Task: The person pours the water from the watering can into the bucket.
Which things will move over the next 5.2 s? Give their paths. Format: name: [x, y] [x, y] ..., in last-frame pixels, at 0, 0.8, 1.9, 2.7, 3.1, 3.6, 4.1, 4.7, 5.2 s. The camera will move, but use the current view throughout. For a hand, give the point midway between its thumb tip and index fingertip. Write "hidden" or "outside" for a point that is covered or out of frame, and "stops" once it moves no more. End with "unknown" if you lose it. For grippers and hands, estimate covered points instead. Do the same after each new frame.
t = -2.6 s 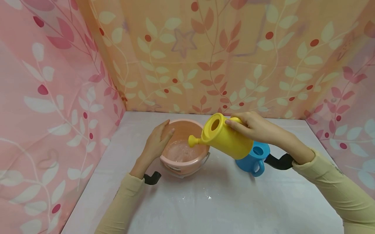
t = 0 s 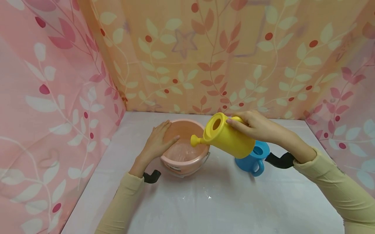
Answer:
right hand: [227, 125] [227, 126] [225, 125] [230, 127] [231, 127] [232, 127] [232, 127] [235, 125] [236, 124]

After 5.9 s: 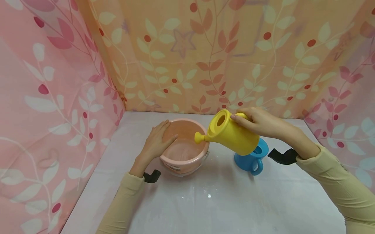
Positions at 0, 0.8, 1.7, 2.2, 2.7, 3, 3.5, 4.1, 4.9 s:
right hand: [233, 123] [234, 123] [232, 123] [230, 123] [225, 122] [225, 122] [222, 122] stops

